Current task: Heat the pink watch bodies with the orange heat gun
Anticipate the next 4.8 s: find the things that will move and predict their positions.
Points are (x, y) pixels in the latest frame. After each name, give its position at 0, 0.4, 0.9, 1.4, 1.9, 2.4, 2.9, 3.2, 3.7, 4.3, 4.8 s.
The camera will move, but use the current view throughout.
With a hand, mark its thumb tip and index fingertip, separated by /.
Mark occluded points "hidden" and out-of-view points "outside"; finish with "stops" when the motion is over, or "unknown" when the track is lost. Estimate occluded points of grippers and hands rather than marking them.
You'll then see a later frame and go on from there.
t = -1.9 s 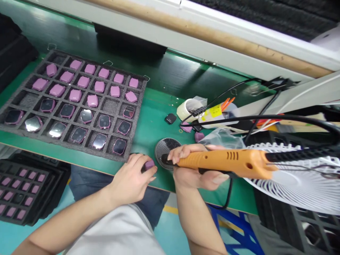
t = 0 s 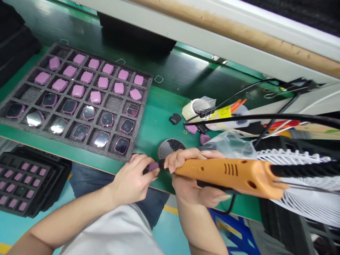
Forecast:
orange heat gun: (223, 174) (216, 173) (221, 166) (267, 181) (250, 174) (237, 164) (230, 157) (227, 157) (240, 172) (224, 171) (209, 177)
pink watch body: (152, 167) (152, 167) (152, 170) (150, 162) (112, 104) stops
pink watch body: (96, 96) (96, 96) (96, 96) (96, 96) (96, 96) (101, 96) (106, 95) (152, 167) (150, 168) stops
left hand: (152, 176)/(158, 171) (150, 176)/(159, 171) (151, 174)/(157, 165) (143, 158)/(159, 151) (106, 107)/(118, 103) (101, 96)/(98, 90) (102, 96)/(106, 79) (144, 167)/(163, 159) (151, 174)/(157, 167) stops
right hand: (232, 203)/(205, 155) (220, 201)/(201, 155) (231, 195)/(200, 153) (280, 212)/(236, 160) (264, 207)/(223, 157) (229, 172)/(225, 149) (231, 169)/(218, 145) (226, 168)/(215, 146) (255, 208)/(221, 154) (232, 202)/(206, 154) (206, 203)/(193, 157)

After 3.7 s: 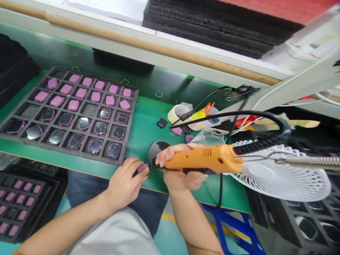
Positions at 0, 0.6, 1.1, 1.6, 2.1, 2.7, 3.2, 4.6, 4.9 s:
orange heat gun: (202, 158) (191, 159) (184, 166) (207, 153) (198, 151) (198, 160) (191, 161) (201, 159) (200, 153)
left hand: (144, 176)/(149, 168) (147, 176)/(148, 170) (147, 175)/(148, 170) (136, 175)/(151, 169) (146, 178)/(148, 169) (143, 178)/(150, 172) (145, 179)/(150, 172) (142, 177)/(151, 169) (145, 181)/(150, 170)
right hand: (209, 182)/(191, 147) (196, 180)/(181, 148) (180, 187)/(173, 153) (206, 167)/(194, 145) (196, 160)/(187, 143) (207, 180)/(184, 150) (195, 181)/(178, 151) (202, 175)/(183, 149) (196, 163)/(186, 145)

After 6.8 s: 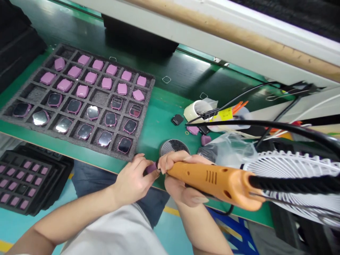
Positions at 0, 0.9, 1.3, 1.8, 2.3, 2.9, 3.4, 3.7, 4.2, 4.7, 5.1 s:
orange heat gun: (207, 179) (231, 158) (229, 157) (233, 172) (228, 174) (214, 175) (247, 175) (256, 180) (244, 172) (248, 161) (243, 164)
pink watch body: (151, 169) (152, 166) (153, 166) (154, 166) (154, 166) (153, 166) (153, 166) (136, 156) (98, 96) (102, 97) (102, 97)
pink watch body: (82, 91) (82, 91) (82, 91) (82, 91) (82, 91) (82, 91) (82, 91) (82, 91) (82, 91) (116, 127) (151, 165)
left hand: (152, 174)/(160, 171) (148, 174)/(160, 166) (156, 177)/(160, 170) (156, 177)/(160, 170) (156, 178)/(160, 170) (156, 177)/(160, 171) (156, 176)/(161, 170) (137, 156)/(155, 148) (92, 101)/(98, 97) unknown
right hand: (208, 204)/(180, 158) (227, 172)/(208, 147) (228, 174)/(206, 146) (245, 202)/(204, 158) (236, 203)/(202, 158) (219, 204)/(192, 160) (256, 202)/(213, 158) (274, 202)/(228, 159) (241, 192)/(216, 153) (233, 165)/(258, 153) (237, 177)/(236, 152)

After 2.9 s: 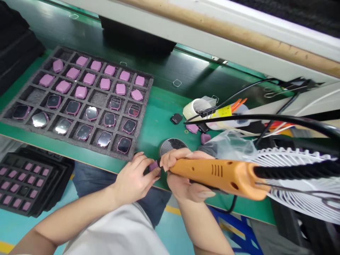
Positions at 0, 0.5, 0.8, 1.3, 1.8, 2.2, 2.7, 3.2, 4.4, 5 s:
orange heat gun: (211, 173) (245, 172) (254, 177) (242, 169) (246, 158) (240, 161) (232, 160) (230, 161) (230, 172) (240, 177)
pink watch body: (153, 166) (153, 165) (135, 156) (96, 97) (100, 98) stops
pink watch body: (81, 92) (81, 92) (81, 92) (81, 92) (115, 127) (150, 164) (154, 166) stops
left hand: (157, 177)/(160, 170) (156, 175)/(161, 170) (137, 156)/(154, 147) (91, 102)/(97, 98) unknown
right hand: (217, 202)/(190, 158) (254, 199)/(212, 156) (272, 198)/(226, 157) (239, 189)/(214, 151) (231, 162)/(255, 150) (234, 174)/(233, 150) (226, 171)/(223, 148) (230, 180)/(222, 149) (237, 200)/(224, 151) (247, 208)/(235, 154)

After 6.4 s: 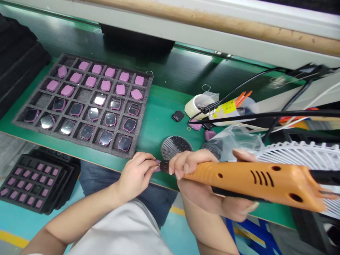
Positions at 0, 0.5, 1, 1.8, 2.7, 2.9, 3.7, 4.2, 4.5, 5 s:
orange heat gun: (251, 181) (237, 173) (230, 173) (213, 168) (233, 156) (257, 171) (249, 164) (234, 158) (237, 160) (253, 167)
left hand: (157, 165)/(159, 165) (158, 171)/(162, 169) (158, 171)/(163, 169) (157, 171)/(162, 169) (159, 176)/(162, 169) stops
right hand: (275, 217)/(241, 158) (246, 201)/(226, 148) (238, 200)/(227, 151) (215, 198)/(204, 147) (231, 172)/(216, 143) (259, 193)/(232, 150) (254, 184)/(229, 147) (240, 175)/(217, 145) (239, 177)/(217, 145) (258, 186)/(231, 149)

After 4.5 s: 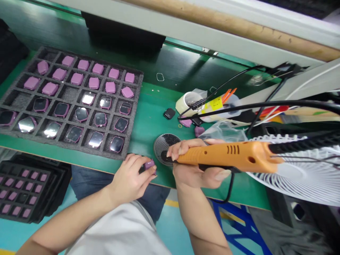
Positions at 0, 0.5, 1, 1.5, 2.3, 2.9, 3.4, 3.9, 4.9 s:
orange heat gun: (225, 156) (241, 163) (223, 168) (210, 172) (236, 165) (224, 163) (237, 176) (219, 171) (239, 171)
left hand: (153, 174)/(156, 169) (153, 174)/(156, 169) (154, 174)/(156, 169) (154, 174)/(155, 169) (154, 179)/(158, 169) (153, 175)/(157, 168) (148, 172)/(157, 169) (149, 172)/(156, 171) (141, 175)/(158, 167)
right hand: (228, 173)/(207, 142) (245, 181)/(220, 146) (233, 194)/(202, 150) (218, 204)/(195, 155) (247, 192)/(216, 149) (228, 186)/(206, 148) (253, 206)/(210, 158) (229, 200)/(199, 156) (249, 196)/(216, 154)

